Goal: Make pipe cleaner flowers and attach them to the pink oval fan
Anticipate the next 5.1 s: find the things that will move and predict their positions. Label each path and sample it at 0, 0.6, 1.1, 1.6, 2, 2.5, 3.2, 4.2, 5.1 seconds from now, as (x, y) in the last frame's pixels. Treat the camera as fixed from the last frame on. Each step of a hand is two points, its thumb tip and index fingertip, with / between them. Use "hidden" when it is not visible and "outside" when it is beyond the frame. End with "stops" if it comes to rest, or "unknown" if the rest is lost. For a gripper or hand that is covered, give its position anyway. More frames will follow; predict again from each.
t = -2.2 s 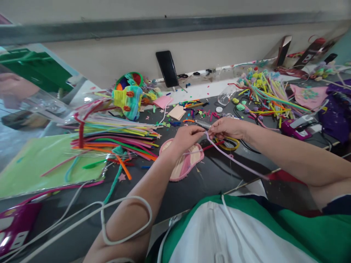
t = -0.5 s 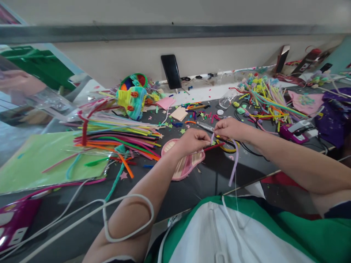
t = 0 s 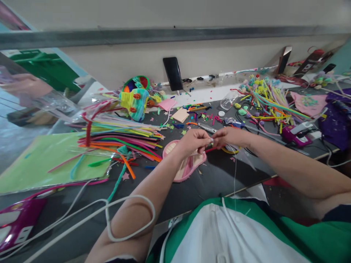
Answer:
lavender pipe cleaner: (233, 148) (212, 149) (216, 150) (224, 164) (204, 103) (179, 120) (207, 132) (206, 151) (190, 164)
thin silver wire: (235, 172) (237, 176) (239, 180) (233, 184) (236, 180) (240, 175) (241, 178) (248, 176) (245, 178)
left hand: (215, 141)/(209, 144) (208, 138)/(206, 142) (211, 139)/(206, 143) (205, 144)/(211, 145) (211, 140)/(212, 143) (212, 138)/(209, 142) (208, 136)/(209, 138) (214, 143)/(216, 127) (209, 144)/(213, 141)
right hand: (214, 141)/(213, 142) (213, 139)/(213, 140) (215, 138)/(216, 140) (214, 141)/(218, 144) (213, 137)/(216, 139) (215, 137)/(213, 137) (212, 137)/(215, 139) (218, 133)/(217, 134) (214, 143)/(213, 143)

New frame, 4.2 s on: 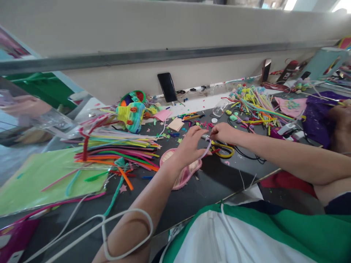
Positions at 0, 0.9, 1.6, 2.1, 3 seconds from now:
lavender pipe cleaner: (201, 157) (186, 170) (184, 135) (189, 125) (172, 144)
thin silver wire: (241, 178) (238, 179) (235, 183) (247, 174) (230, 179)
left hand: (207, 148)/(207, 133) (202, 150)/(206, 147) (202, 145)/(202, 146) (199, 139)/(197, 142) (198, 140)/(201, 140)
right hand: (211, 139)/(210, 140) (208, 149)/(207, 148) (205, 148)/(205, 148) (205, 143)/(206, 145) (203, 139)/(203, 140)

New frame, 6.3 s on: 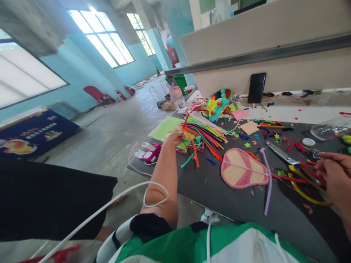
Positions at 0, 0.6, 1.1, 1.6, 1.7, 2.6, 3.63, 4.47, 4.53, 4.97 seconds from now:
bunch of thin silver wires: hidden (184, 133) (228, 109) (264, 114) (263, 114) (259, 113) (260, 114) (257, 117) (257, 117) hidden
right hand: (324, 163)/(318, 155) (322, 163)/(316, 156) (306, 156)/(301, 150) (259, 132)/(260, 137) (259, 133)/(261, 137) (262, 134)/(257, 137) (260, 135)/(259, 139) (262, 134)/(262, 137) (264, 133)/(264, 136) (264, 133)/(265, 137)

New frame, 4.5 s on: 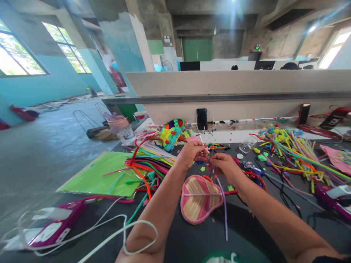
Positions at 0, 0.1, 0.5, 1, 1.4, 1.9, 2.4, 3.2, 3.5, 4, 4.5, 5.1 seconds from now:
lavender pipe cleaner: (225, 206) (225, 206) (225, 206) (225, 206) (225, 206) (225, 206) (225, 206) (214, 168) (200, 147) (194, 157) (205, 164) (207, 168)
thin silver wire: (212, 156) (212, 156) (214, 157) (207, 188) (222, 201) (227, 184) (233, 177) (247, 157) (220, 153) (213, 151) (214, 155) (213, 156)
right hand: (209, 161)/(210, 162) (210, 159)/(211, 161) (210, 159)/(212, 162) (201, 177)/(203, 180) (207, 173)/(208, 177) (215, 163)/(212, 166) (219, 155)/(219, 159) unknown

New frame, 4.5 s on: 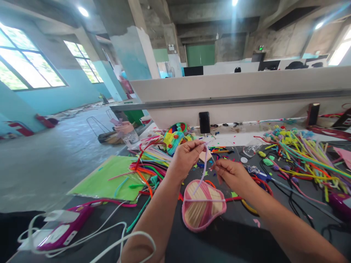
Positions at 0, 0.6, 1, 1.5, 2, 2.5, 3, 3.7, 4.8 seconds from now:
lavender pipe cleaner: (204, 169) (206, 173) (205, 174) (205, 175) (202, 178) (208, 178) (207, 176) (206, 170) (245, 160)
thin silver wire: (213, 159) (213, 161) (213, 161) (213, 161) (213, 161) (215, 160) (214, 160) (213, 161) (263, 148)
left hand: (207, 145)/(208, 147) (209, 147)/(209, 150) (207, 145)/(207, 148) (205, 146)/(206, 151) (207, 148)/(206, 153) (210, 148)/(211, 152) (210, 148)/(210, 151) (210, 148)/(210, 152) (262, 142)/(258, 146)
right hand: (215, 168)/(219, 178) (216, 168)/(212, 171) (216, 168)/(213, 173) (217, 167)/(213, 172) (218, 166)/(214, 171) (218, 167)/(214, 171) (217, 167)/(213, 170) (214, 168)/(211, 170) (259, 146)/(260, 146)

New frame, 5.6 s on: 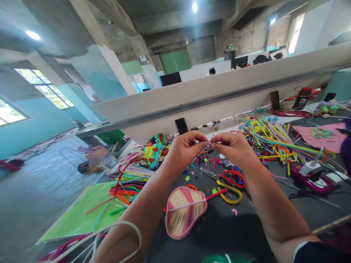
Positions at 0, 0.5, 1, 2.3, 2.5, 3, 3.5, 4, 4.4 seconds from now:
lavender pipe cleaner: (202, 152) (199, 157) (188, 170) (165, 159) (202, 151) (174, 182) (180, 180) (198, 201) (216, 97)
thin silver wire: (214, 147) (231, 178) (229, 183) (217, 198) (216, 200) (223, 203) (225, 201) (221, 208) (216, 210)
left hand: (209, 143)/(208, 144) (211, 147)/(210, 146) (214, 146)/(210, 145) (201, 155)/(205, 148) (202, 156)/(204, 152) (170, 163)/(180, 157) (200, 158)/(209, 153) (200, 158)/(204, 158) (203, 148)/(201, 154)
right hand: (210, 145)/(209, 146) (209, 149)/(209, 150) (210, 148)/(211, 151) (211, 142)/(210, 144) (211, 143)/(209, 146) (210, 145)/(209, 149) (207, 151)/(206, 153) (204, 152)/(205, 154) (201, 154)/(202, 157)

